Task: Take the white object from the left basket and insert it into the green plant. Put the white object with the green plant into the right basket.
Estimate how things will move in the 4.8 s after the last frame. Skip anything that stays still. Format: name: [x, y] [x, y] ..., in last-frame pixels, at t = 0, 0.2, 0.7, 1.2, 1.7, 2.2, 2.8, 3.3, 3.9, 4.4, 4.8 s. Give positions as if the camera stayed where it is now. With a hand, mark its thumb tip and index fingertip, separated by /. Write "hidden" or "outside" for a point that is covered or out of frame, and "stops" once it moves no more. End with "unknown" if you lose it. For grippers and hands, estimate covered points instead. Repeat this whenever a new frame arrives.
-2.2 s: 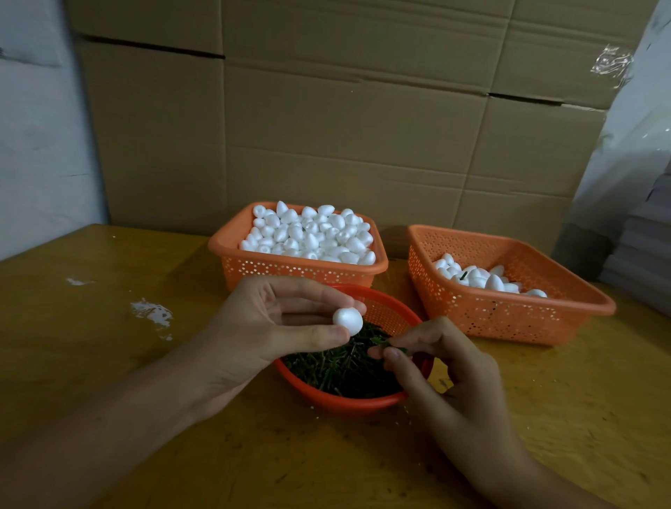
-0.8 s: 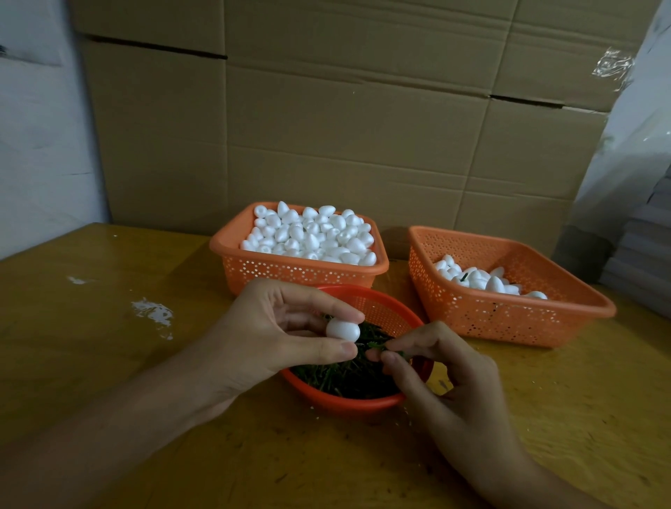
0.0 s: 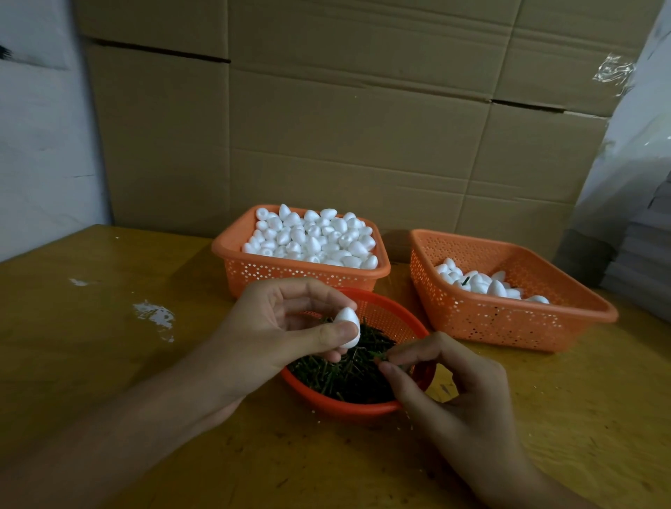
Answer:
white foam egg-shaped bud: [348, 327] [349, 328] [352, 327] [360, 342] [364, 353] [368, 356] [376, 372] [376, 363] [555, 244] [536, 269] [518, 292]
left hand: [354, 332]/[355, 313] [357, 333]/[358, 314] [352, 331]/[357, 310] [359, 354]/[360, 329] [367, 362]/[368, 337] [370, 366]/[368, 330] [376, 386]/[382, 348] [379, 376]/[381, 341] [385, 399]/[361, 405] [385, 416]/[363, 400] [376, 420]/[358, 395]
right hand: [384, 367]/[392, 364] [389, 366]/[393, 362] [390, 363]/[398, 357] [386, 366]/[401, 359] [382, 373]/[407, 365] [386, 369]/[395, 364] [389, 379]/[401, 369] [385, 375]/[402, 359] [558, 256]/[571, 250] [515, 293]/[529, 274] [372, 378]/[371, 365]

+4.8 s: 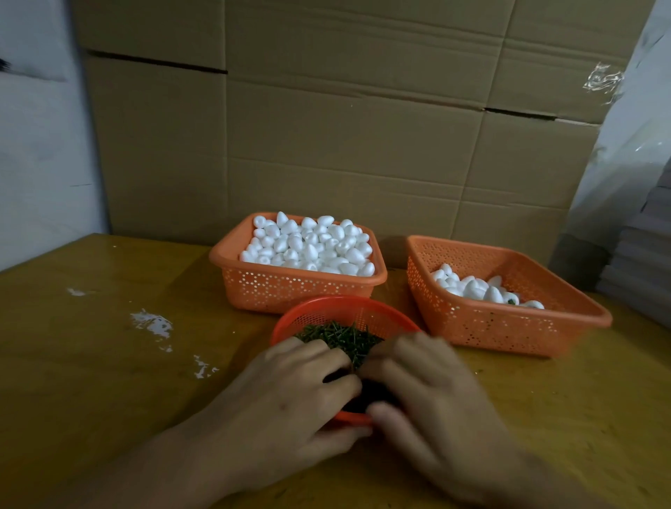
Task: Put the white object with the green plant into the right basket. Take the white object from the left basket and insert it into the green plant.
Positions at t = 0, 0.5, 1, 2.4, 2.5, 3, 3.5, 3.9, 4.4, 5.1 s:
white foam egg-shaped bud: hidden hidden hidden [342, 347] [341, 346] [331, 332] [337, 331] [337, 328] [336, 328] [338, 337]
left hand: [373, 429]/[355, 404] [356, 325]/[357, 308] [311, 271]/[311, 258] [357, 360]/[341, 330] [355, 358]/[342, 326] [340, 343]/[325, 314] [345, 348]/[335, 322] [346, 343]/[334, 315] [344, 346]/[332, 323] [341, 355]/[339, 335]
right hand: [369, 388]/[367, 373] [344, 413]/[366, 410] [341, 420]/[361, 415] [348, 423]/[354, 406] stops

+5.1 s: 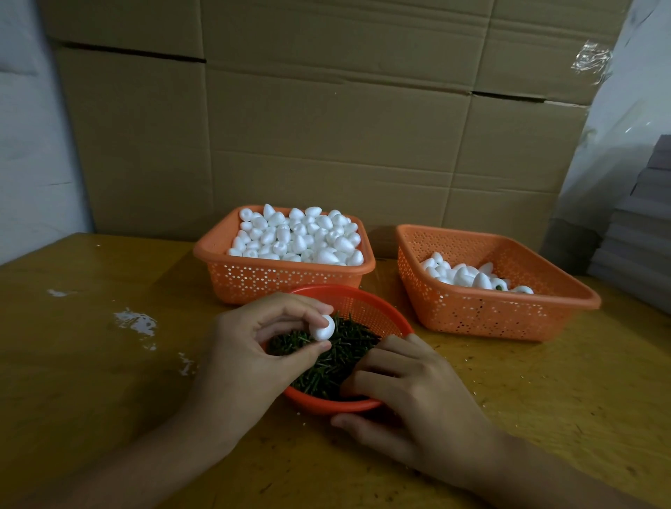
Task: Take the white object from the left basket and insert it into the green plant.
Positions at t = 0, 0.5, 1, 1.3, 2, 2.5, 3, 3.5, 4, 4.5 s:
white foam egg-shaped bud: [322, 327] [322, 332] [321, 334] [319, 333] [318, 327] [323, 328] [329, 339] [329, 340] [336, 356] [337, 361]
small green plant stem: hidden hidden hidden hidden hidden [354, 349] [348, 354] [352, 352] [353, 366] [353, 364]
left hand: [326, 346]/[323, 325] [330, 346]/[331, 323] [333, 348]/[331, 320] [338, 346]/[326, 318] [337, 336]/[323, 311] [342, 340]/[328, 316] [344, 353]/[327, 325] [341, 353]/[324, 325] [351, 372]/[337, 339] [354, 377]/[339, 345]
right hand: [333, 410]/[344, 395] [334, 410]/[344, 395] [334, 403]/[346, 394] [330, 412]/[345, 397] [354, 367]/[350, 373] [359, 365]/[360, 346] [358, 358]/[349, 347] [364, 354]/[349, 336] [357, 365]/[381, 350] [355, 370]/[387, 364]

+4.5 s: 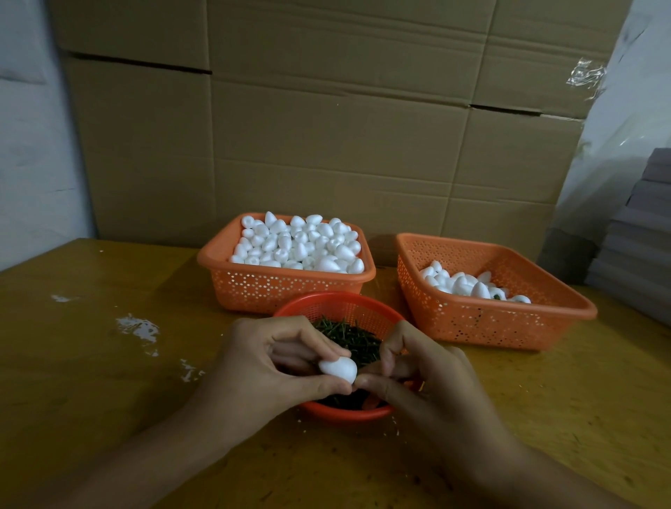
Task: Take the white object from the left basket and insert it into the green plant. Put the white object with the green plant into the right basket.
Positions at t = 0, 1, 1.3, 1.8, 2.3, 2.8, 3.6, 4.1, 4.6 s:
white foam egg-shaped bud: [339, 369] [339, 352] [347, 359] [354, 354] [480, 264] [475, 284] hidden hidden hidden
left hand: [355, 385]/[341, 354] [349, 371]/[336, 321] [352, 375]/[339, 324] [347, 376]/[355, 321] [358, 374]/[343, 401] [353, 371]/[332, 403] [340, 370]/[338, 397] [307, 255]/[312, 254] [301, 257]/[286, 257]
right hand: [356, 378]/[388, 372] [361, 366]/[352, 371] [356, 372]/[345, 369] [365, 363]/[354, 362] [483, 283]/[480, 280] [474, 295]/[488, 313] [340, 416]/[345, 403] [329, 427]/[348, 414] [331, 424]/[346, 408]

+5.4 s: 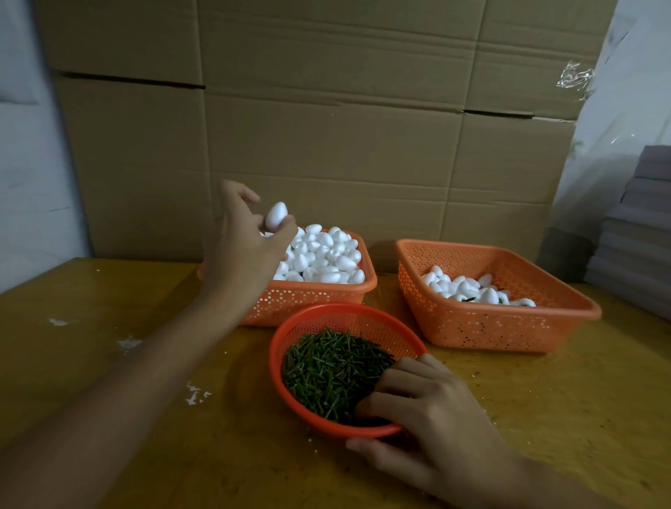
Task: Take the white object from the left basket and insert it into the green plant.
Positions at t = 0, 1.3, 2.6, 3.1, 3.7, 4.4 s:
white foam egg-shaped bud: [276, 216] [315, 355] [326, 377] [322, 382] [320, 376] [319, 369]
left hand: [290, 216]/[260, 206] [320, 370]/[318, 337] [331, 395]/[345, 371] [334, 400]/[346, 368] [336, 390]/[342, 357] [334, 381]/[323, 354]
right hand: [347, 436]/[360, 419] [345, 439]/[357, 419] [344, 439]/[355, 421] [345, 439]/[362, 421] [349, 434]/[353, 401] [381, 373]/[382, 370]

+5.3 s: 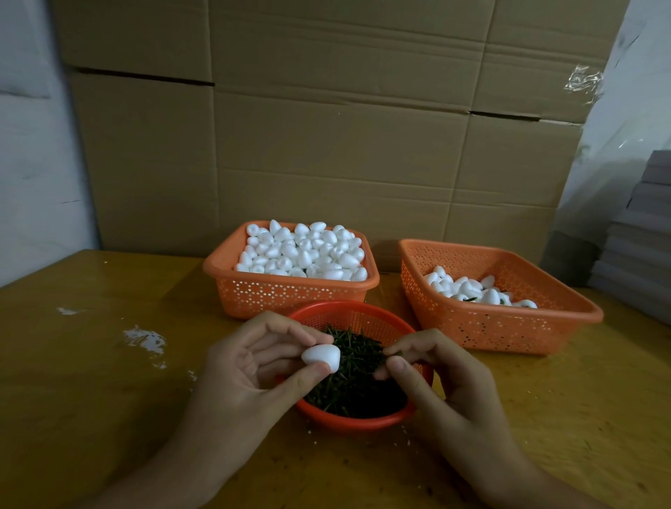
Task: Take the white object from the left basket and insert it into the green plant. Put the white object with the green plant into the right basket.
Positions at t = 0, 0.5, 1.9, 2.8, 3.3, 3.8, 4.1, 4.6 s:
white foam egg-shaped bud: [322, 358] [332, 369] [356, 409] [491, 280] [499, 289] [508, 298] stops
small green plant stem: [386, 358] [362, 375] hidden hidden hidden [507, 303] stops
left hand: [331, 368]/[316, 342] [340, 381]/[324, 353] [366, 421]/[356, 386] [341, 394]/[343, 400] [346, 383]/[342, 400] [335, 387]/[332, 410] [338, 361]/[348, 342] [284, 275]/[284, 264]
right hand: [395, 358]/[389, 352] [380, 382]/[380, 370] [354, 408]/[372, 394] [497, 289]/[499, 288] unknown

